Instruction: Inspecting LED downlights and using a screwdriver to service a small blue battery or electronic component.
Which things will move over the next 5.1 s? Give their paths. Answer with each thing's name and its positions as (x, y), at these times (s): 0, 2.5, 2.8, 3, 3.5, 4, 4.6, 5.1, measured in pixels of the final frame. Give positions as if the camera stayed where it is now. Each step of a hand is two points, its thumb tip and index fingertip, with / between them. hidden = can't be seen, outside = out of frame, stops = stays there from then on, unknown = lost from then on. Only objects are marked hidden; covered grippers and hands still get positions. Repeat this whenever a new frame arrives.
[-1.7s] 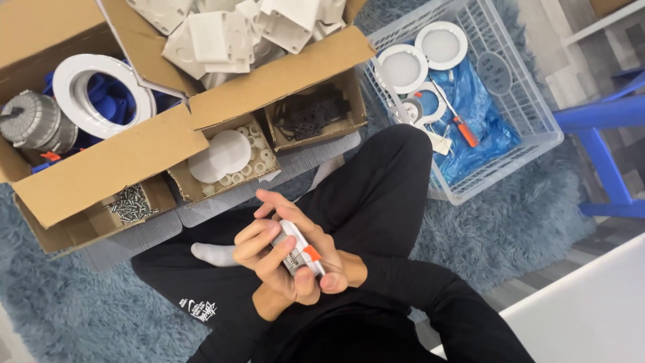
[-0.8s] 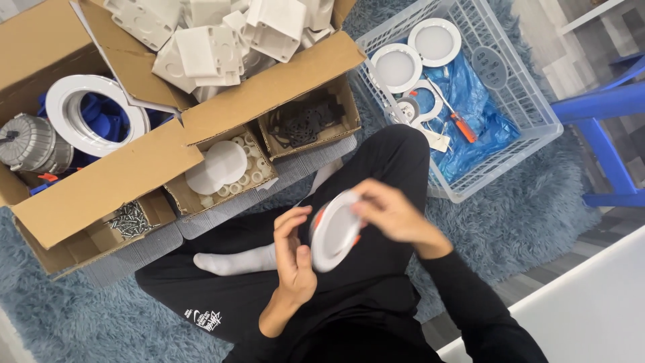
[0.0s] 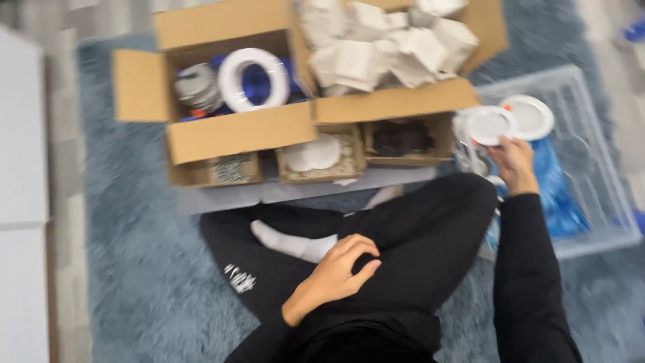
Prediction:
white LED downlight with orange clips: (491, 125) (459, 136) stops
white trim ring: (253, 81) (239, 94) (243, 88) (238, 92) (236, 149) (247, 167) (253, 168) (253, 168)
frosted white diffuser disc: (321, 152) (321, 152) (321, 152) (321, 152) (321, 152) (321, 152) (321, 152) (315, 165)
left hand: (374, 264)/(374, 255) (225, 84)/(219, 57) (226, 85)/(220, 73) (210, 79)/(204, 74) (230, 179)/(234, 172) (236, 207)/(240, 197) (260, 234)/(266, 232) (302, 252)/(305, 250)
right hand: (504, 136)/(504, 137) (450, 173)/(460, 182) (449, 160)/(457, 170) (450, 167)/(458, 177) (451, 176)/(460, 186) (446, 178)/(455, 185) (323, 174)/(315, 173) (336, 172)/(323, 163)

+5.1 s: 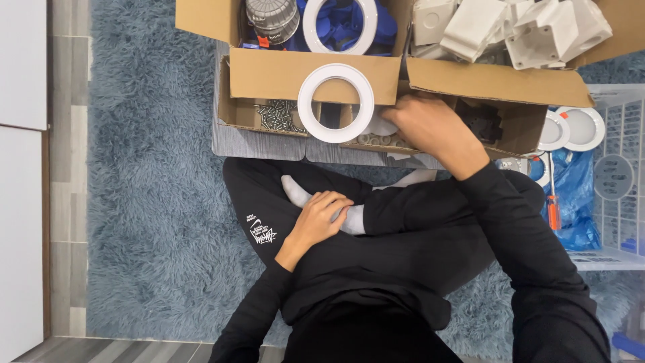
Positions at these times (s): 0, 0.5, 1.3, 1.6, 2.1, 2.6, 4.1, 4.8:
white trim ring: (336, 103) (336, 103) (336, 103) (336, 103) (337, 108) (339, 108) (354, 115) (355, 117)
frosted white diffuser disc: (383, 121) (403, 134) (403, 161) (342, 106) (347, 108) (345, 107) (356, 115) (357, 116)
left hand: (347, 205)/(351, 204) (356, 201)/(360, 196) (394, 179)/(388, 152) (344, 128)/(330, 101) (348, 133)/(337, 104) (349, 136)/(336, 106) (365, 143)/(353, 125) (286, 22)/outside
right hand: (405, 134)/(393, 121) (422, 138)/(414, 131) (435, 200)/(426, 190) (419, 196)/(400, 196) (400, 198)/(388, 198) (396, 200)/(387, 199) (391, 200)/(385, 200) (389, 200)/(388, 196)

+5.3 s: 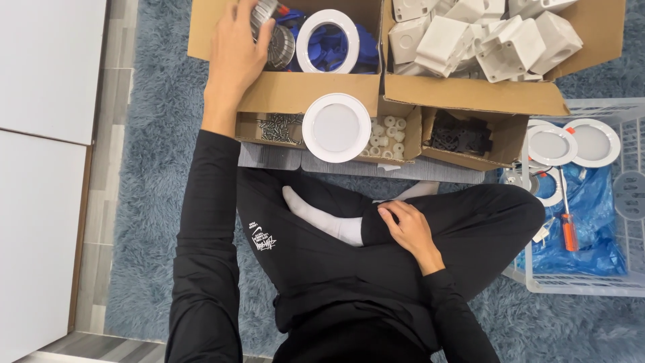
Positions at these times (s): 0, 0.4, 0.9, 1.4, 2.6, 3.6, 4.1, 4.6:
grey finned downlight housing: (264, 14) (276, 39) (365, 198) (359, 196) (332, 128) (331, 129) (334, 132) (338, 132)
left hand: (268, 22)/(256, 2) (284, 81)/(269, 39) (351, 211)/(370, 213) (353, 224)/(336, 168) (327, 144)/(321, 117) (326, 145)/(321, 120) (337, 156)/(345, 112) (344, 156)/(356, 114)
right hand: (382, 211)/(382, 209) (388, 212)/(383, 208) (385, 217)/(396, 182) (377, 205)/(387, 182) (346, 132)/(354, 114) (343, 132)/(352, 115) (343, 134)/(353, 117) (346, 132)/(357, 118)

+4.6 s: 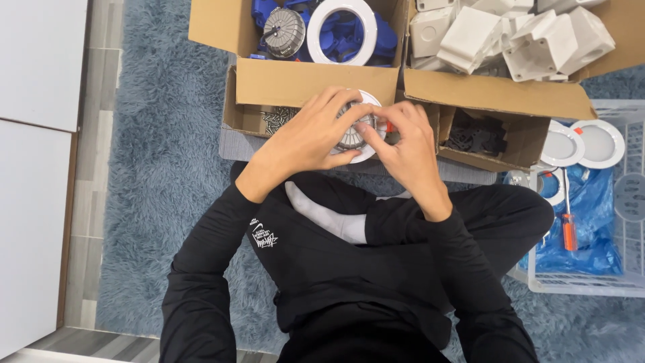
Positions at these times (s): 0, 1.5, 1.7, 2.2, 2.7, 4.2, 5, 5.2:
white trim ring: (353, 126) (430, 214) (423, 214) (409, 228) (407, 221) (628, 165) (611, 153) (611, 153)
frosted white diffuser disc: hidden hidden hidden hidden hidden (628, 165) (611, 153) (611, 153)
grey finned downlight housing: (353, 127) (406, 216) (402, 214) (393, 228) (393, 222) hidden hidden hidden
left hand: (354, 152)/(370, 108) (417, 253)/(417, 198) (409, 240)/(410, 193) (395, 244)/(394, 211) (398, 230)/(395, 204) unknown
right hand: (359, 126)/(371, 112) (410, 260)/(443, 168) (402, 257)/(441, 173) (405, 247)/(418, 176) (407, 240)/(413, 178) (626, 178)/(624, 183) (610, 191)/(633, 188) (576, 205)/(596, 199)

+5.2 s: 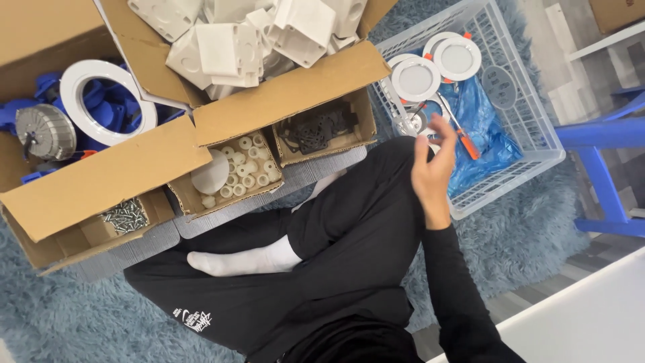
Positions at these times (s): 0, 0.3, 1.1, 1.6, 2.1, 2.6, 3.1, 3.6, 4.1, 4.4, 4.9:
white trim ring: (108, 103) (108, 103) (108, 103) (110, 97) (79, 147) (133, 193) (123, 198) stops
frosted white diffuser disc: (211, 172) (211, 172) (211, 172) (211, 172) (211, 172) (211, 172) (211, 172) (214, 163) (236, 173) (254, 182) (148, 193)
left hand: (368, 69)/(379, 64) (360, 76)/(375, 76) (196, 275)/(192, 267) (89, 78)/(65, 46) (84, 168)/(80, 167) (163, 226)/(159, 226) (282, 215)/(235, 178) (289, 173)/(243, 180) (292, 187)/(235, 174) (263, 204)/(237, 177) (174, 217)/(122, 204)
right hand: (421, 134)/(433, 119) (395, 142)/(409, 125) (370, 146)/(387, 136) (369, 147)/(383, 138) (370, 146)/(382, 138) (370, 143)/(381, 138) (371, 139)/(382, 136) stops

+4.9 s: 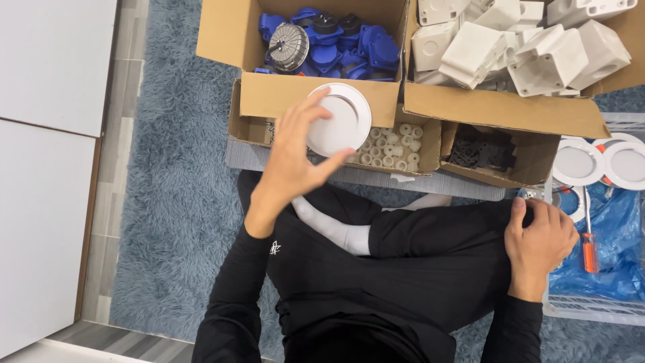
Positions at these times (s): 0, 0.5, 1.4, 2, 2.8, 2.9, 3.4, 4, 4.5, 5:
white trim ring: (336, 119) (335, 119) (352, 125) stops
frosted white diffuser disc: (334, 125) (333, 121) (350, 124) (353, 125) (349, 122) (349, 122) (349, 122) (349, 122) (349, 122) hidden
grey finned downlight housing: (288, 47) (288, 47) (288, 47) (288, 47) (292, 43) (292, 42) (291, 25) (346, 134) (375, 132) (353, 122)
left hand: (349, 154)/(329, 121) (348, 151)/(331, 109) (363, 154)/(356, 120) (356, 139)/(356, 125) (315, 63)/(295, 16) (315, 57)/(286, 14) (303, 38)/outside (373, 165)/(345, 85) (363, 128)/(355, 106) (347, 114)/(339, 102)
right hand: (520, 200)/(528, 203) (519, 200)/(526, 204) (521, 199)/(528, 203) (520, 199)/(528, 201) (519, 198)/(528, 202) (517, 197)/(527, 200) (518, 197)/(528, 201) (414, 203)/(436, 180) (393, 143)/(413, 114) (372, 122)/(372, 104)

